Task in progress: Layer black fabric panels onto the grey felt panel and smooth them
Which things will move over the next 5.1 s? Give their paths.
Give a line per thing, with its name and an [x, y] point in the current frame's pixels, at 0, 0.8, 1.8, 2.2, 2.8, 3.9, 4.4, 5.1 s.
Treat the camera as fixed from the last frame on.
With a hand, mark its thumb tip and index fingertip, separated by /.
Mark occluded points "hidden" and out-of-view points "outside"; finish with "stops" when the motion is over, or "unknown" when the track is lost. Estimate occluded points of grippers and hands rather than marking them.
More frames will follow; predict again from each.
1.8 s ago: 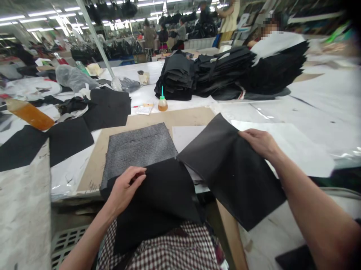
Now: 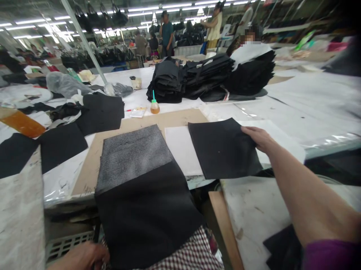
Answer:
black fabric panel: [148, 214] [155, 200] [153, 198] [151, 197] [154, 198] [161, 190] [160, 192] [159, 194]
left hand: outside [148, 206]/[154, 205] [165, 171]/[165, 167] [115, 194]/[113, 182] [145, 176]/[143, 163] [158, 168]/[162, 164] [157, 169]/[162, 165] [157, 173]/[164, 168]
right hand: [242, 129]/[242, 132] [172, 170]/[169, 161] [169, 170]/[163, 164] [166, 170]/[163, 167] [168, 171]/[167, 172] [172, 160]/[168, 158] [171, 162]/[168, 164] [177, 164]/[176, 166]

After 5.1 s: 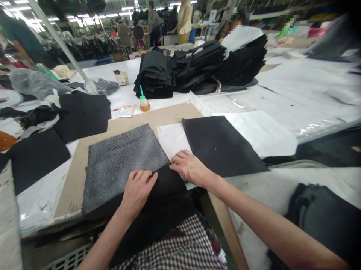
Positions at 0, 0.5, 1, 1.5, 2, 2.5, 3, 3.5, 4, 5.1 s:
black fabric panel: [155, 206] [146, 216] [143, 218] [136, 219] [132, 221] [130, 222] [132, 223] [132, 219] [133, 219] [125, 224]
left hand: [152, 181]/[159, 174] [128, 192]/[134, 186] [128, 197]/[135, 189] [103, 211]/[114, 200] [98, 215]/[108, 203] [83, 227]/[95, 213] [79, 228]/[93, 214] [83, 216]/[90, 205] [77, 220]/[88, 214] [71, 232]/[82, 220]
right hand: [173, 169]/[172, 170] [161, 184]/[149, 176] [152, 185]/[144, 181] [142, 195]/[128, 189] [119, 211]/[108, 202] [118, 211]/[100, 207] [120, 210]/[102, 206] [123, 205]/[108, 200] [116, 210]/[104, 204] [111, 212]/[91, 211]

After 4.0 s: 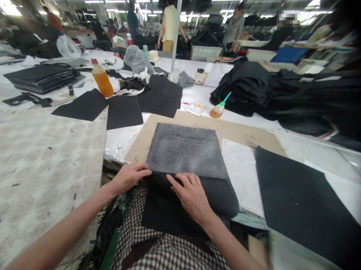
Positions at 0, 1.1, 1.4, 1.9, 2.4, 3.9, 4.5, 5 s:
black fabric panel: [189, 206] [184, 205] [185, 206] [188, 208] [192, 208] [189, 215] [192, 228] [186, 230]
left hand: [145, 173]/[151, 174] [139, 179]/[147, 176] [139, 181]/[148, 177] [131, 178]/[136, 175] [141, 185]/[150, 177] [143, 189]/[146, 189] [145, 195]/[146, 192] [146, 197]/[145, 195]
right hand: [174, 187]/[168, 176] [170, 186]/[157, 174] [168, 187]/[157, 175] [169, 187]/[158, 175] [178, 189]/[172, 176] [158, 182]/[158, 186] [151, 190]/[146, 192] [141, 194]/[140, 198]

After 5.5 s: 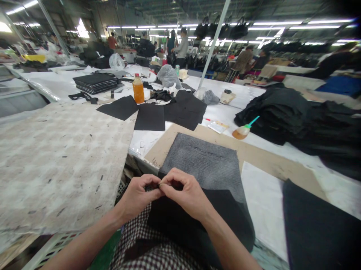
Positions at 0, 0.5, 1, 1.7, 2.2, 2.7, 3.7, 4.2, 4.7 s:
black fabric panel: [199, 225] [199, 223] [204, 227] [200, 212] [246, 233] outside outside outside outside
black fabric panel: hidden hidden hidden hidden hidden hidden [242, 225] [249, 238] [229, 236]
left hand: [164, 189]/[163, 189] [165, 183]/[164, 184] [172, 177]/[172, 183] [176, 173]/[175, 181] [240, 175]/[239, 183] outside [265, 209]/[276, 194] [252, 215]/[251, 211] unknown
right hand: [164, 186]/[163, 190] [184, 170]/[181, 186] [189, 178]/[192, 192] [224, 210]/[224, 228] unknown

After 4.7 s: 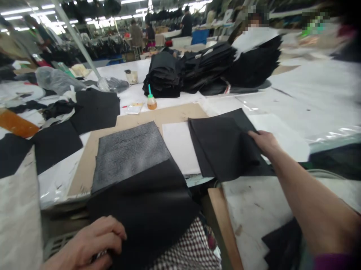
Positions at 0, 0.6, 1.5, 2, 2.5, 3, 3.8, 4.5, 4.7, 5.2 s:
black fabric panel: [153, 201] [145, 211] [154, 202] [151, 202] [148, 182] [136, 188] [154, 195] [156, 193] [157, 194] [150, 201]
right hand: [248, 132]/[250, 136] [222, 149]/[217, 142] [164, 172]/[158, 161] [161, 168]/[151, 165] unknown

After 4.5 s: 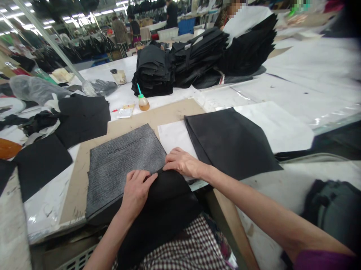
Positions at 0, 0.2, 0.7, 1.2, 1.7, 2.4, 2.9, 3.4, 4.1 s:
black fabric panel: [158, 210] [159, 211] [152, 220] [147, 224] [144, 223] [137, 226] [134, 226] [133, 229] [133, 229]
left hand: [150, 179]/[157, 175] [151, 180]/[158, 175] [150, 183]/[153, 175] [124, 199]/[132, 193] [125, 201]/[133, 193] [119, 205]/[124, 196] [94, 221]/[105, 212] [89, 226]/[100, 214] [77, 242]/[87, 228]
right hand: [167, 169]/[164, 171] [169, 172]/[165, 171] [162, 181]/[153, 176] [160, 185]/[147, 180] [154, 188]/[144, 183] [135, 200]/[126, 192] [136, 202]/[122, 198] [113, 217]/[105, 211] [113, 219]/[94, 217]

